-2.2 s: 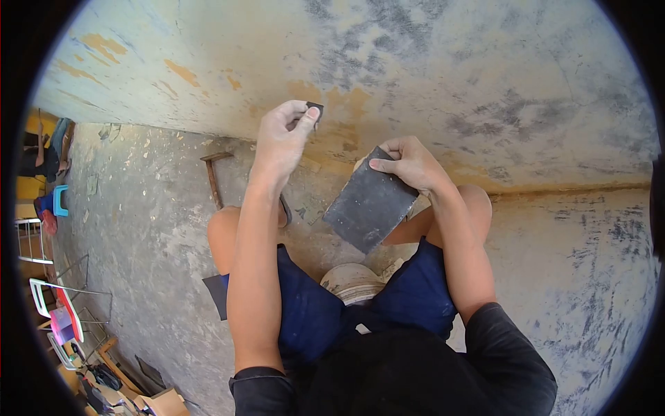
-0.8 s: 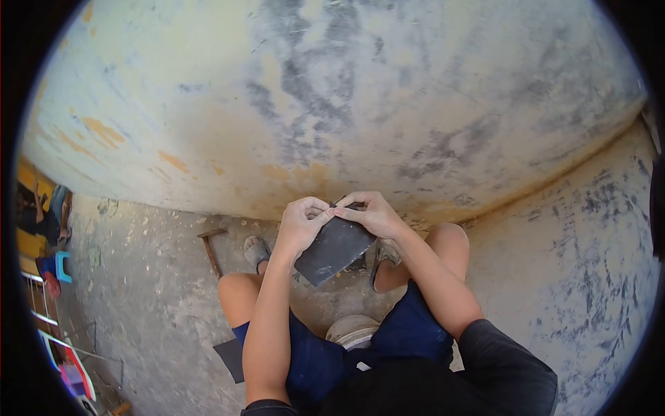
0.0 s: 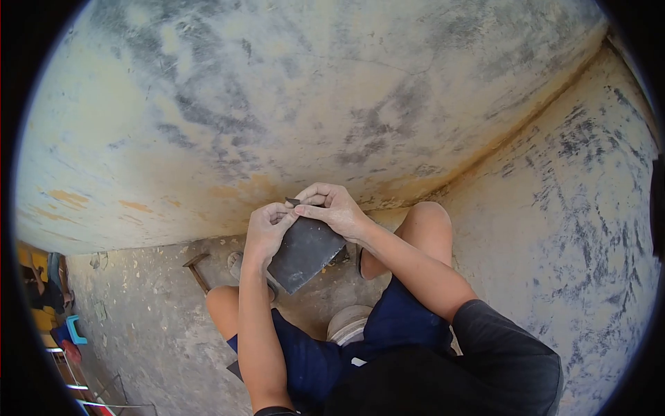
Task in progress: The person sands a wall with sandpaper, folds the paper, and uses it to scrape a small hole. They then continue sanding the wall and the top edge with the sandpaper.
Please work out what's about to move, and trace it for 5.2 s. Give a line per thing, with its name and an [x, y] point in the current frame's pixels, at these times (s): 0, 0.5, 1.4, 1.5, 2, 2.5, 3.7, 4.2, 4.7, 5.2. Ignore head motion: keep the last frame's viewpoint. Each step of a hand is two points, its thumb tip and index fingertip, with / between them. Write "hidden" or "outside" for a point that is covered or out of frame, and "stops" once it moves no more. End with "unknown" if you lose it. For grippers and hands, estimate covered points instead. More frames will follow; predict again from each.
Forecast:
large dark sandpaper sheet: [304, 253] [313, 254] [305, 245] [302, 246] [289, 248] [292, 234] outside outside outside outside
small folded sandpaper scrap: [293, 203] [301, 205] [414, 19] [413, 20] [408, 15] outside hidden hidden hidden hidden
left hand: [296, 210]/[295, 213] [304, 213]/[303, 213] [299, 211]/[297, 214] [297, 212]/[294, 214] [285, 214]/[281, 214] [283, 205]/[280, 205] unknown
right hand: [298, 208]/[296, 203] [309, 207]/[304, 204] [403, 46]/[407, 19] [405, 48]/[408, 19] [416, 38]/[410, 8] outside unknown

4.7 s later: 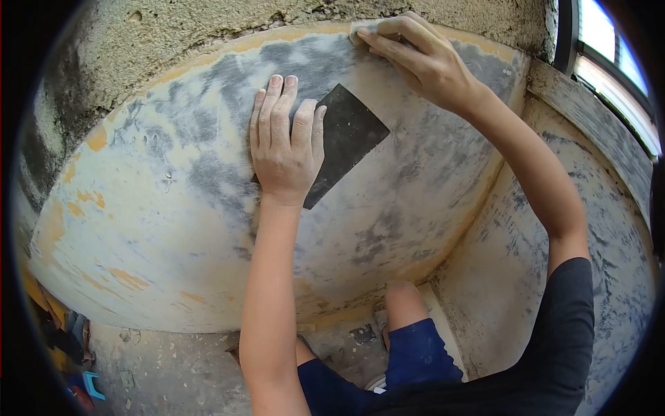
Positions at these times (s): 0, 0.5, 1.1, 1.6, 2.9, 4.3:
small folded sandpaper scrap: [361, 32] [346, 29] [338, 32] [339, 31] [348, 29] [347, 30]
right hand: [384, 52]/[357, 35] [357, 47]/[354, 33] [353, 53]/[348, 37] [365, 53]/[352, 31] [376, 50]/[354, 30] [376, 48]/[353, 31]

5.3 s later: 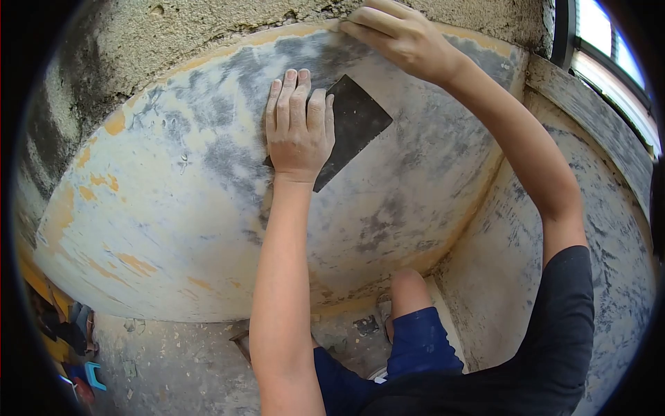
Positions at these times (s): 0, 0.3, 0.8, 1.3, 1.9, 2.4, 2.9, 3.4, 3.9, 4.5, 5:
small folded sandpaper scrap: [339, 26] [363, 26] [342, 26] [316, 32] [354, 29] [333, 25] [347, 31] [353, 29] [319, 30] [350, 31] [340, 31]
right hand: [374, 53]/[348, 27] [390, 50]/[363, 25] [376, 52]/[348, 26] [365, 55]/[335, 31] [384, 49]/[360, 26] [370, 44]/[347, 22] [387, 55]/[363, 33] [381, 50]/[360, 29] [357, 50]/[333, 31] [386, 53]/[368, 34] [376, 51]/[363, 34]

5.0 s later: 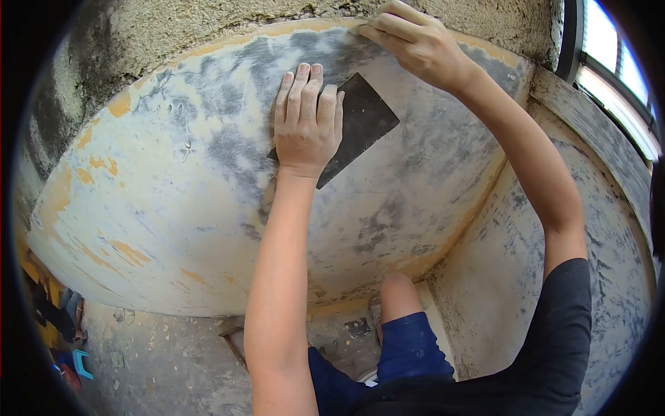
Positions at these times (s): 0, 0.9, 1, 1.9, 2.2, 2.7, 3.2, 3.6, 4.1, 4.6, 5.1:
small folded sandpaper scrap: [356, 29] [340, 26] [351, 26] [320, 32] [294, 32] [288, 33] [298, 34] [307, 29] [323, 30] [342, 28] [339, 31]
right hand: [390, 52]/[378, 34] [383, 46]/[363, 27] [386, 49]/[366, 31] [355, 50]/[338, 33] [336, 47]/[316, 34] [326, 47]/[308, 34] [333, 49]/[321, 37] [344, 46]/[332, 34] [356, 45]/[343, 34] [372, 43]/[356, 32] [360, 36]/[339, 26]

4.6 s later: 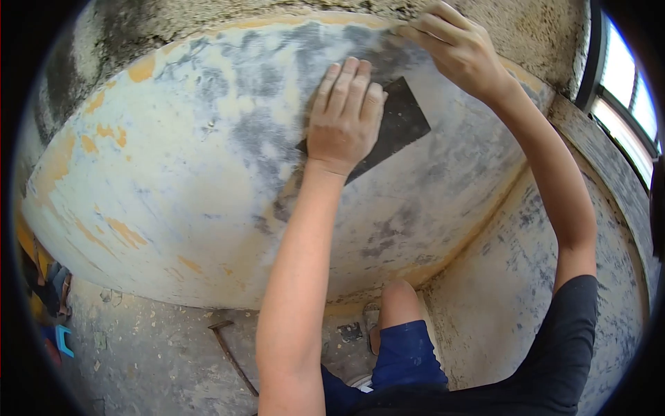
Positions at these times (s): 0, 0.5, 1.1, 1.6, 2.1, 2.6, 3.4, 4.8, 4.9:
large dark sandpaper sheet: [377, 130] [378, 129] [383, 130] [340, 245] [310, 290] [322, 309] [332, 302] stops
small folded sandpaper scrap: [398, 30] [393, 32] [353, 25] [381, 179] [337, 277] hidden hidden hidden hidden
left hand: [381, 93]/[376, 84] [381, 94]/[375, 84] [381, 95]/[379, 85] [315, 221]/[314, 227] [282, 275]/[285, 278] [300, 291]/[279, 277] [342, 299]/[320, 285] [338, 294]/[332, 291] [338, 293]/[333, 290]
right hand: [425, 50]/[412, 36] [411, 41]/[394, 27] [370, 39]/[362, 27] [395, 187]/[391, 182] [342, 279]/[341, 275] [337, 303]/[334, 301] [336, 292]/[335, 281] [346, 284]/[343, 284] [346, 284]/[343, 285]

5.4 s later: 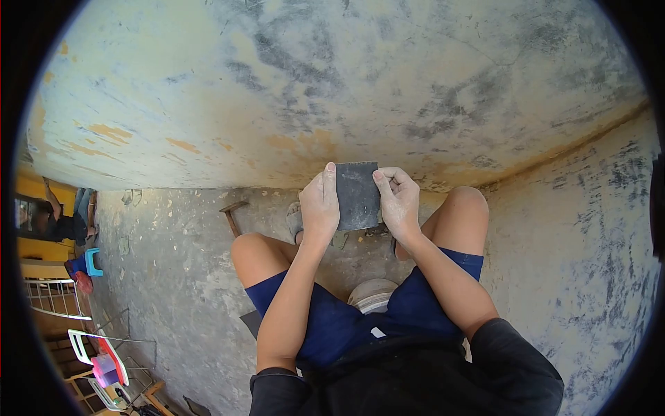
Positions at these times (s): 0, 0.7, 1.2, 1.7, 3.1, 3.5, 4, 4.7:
large dark sandpaper sheet: [356, 196] [361, 192] [368, 183] [372, 181] [342, 168] [348, 174] [360, 166] [346, 183]
left hand: [329, 165]/[336, 181] [339, 169]/[338, 185] [354, 184]/[348, 193] [355, 188]/[352, 190] [311, 138]/[319, 148] [323, 153]/[328, 160] [347, 178]/[346, 181] [328, 165]/[334, 170]
right hand: [376, 173]/[374, 176] [382, 169]/[380, 172] [392, 162]/[390, 166] [397, 162]/[394, 167] [363, 144]/[363, 148] [370, 150]/[369, 155] [384, 146]/[383, 150] [368, 157]/[368, 161]

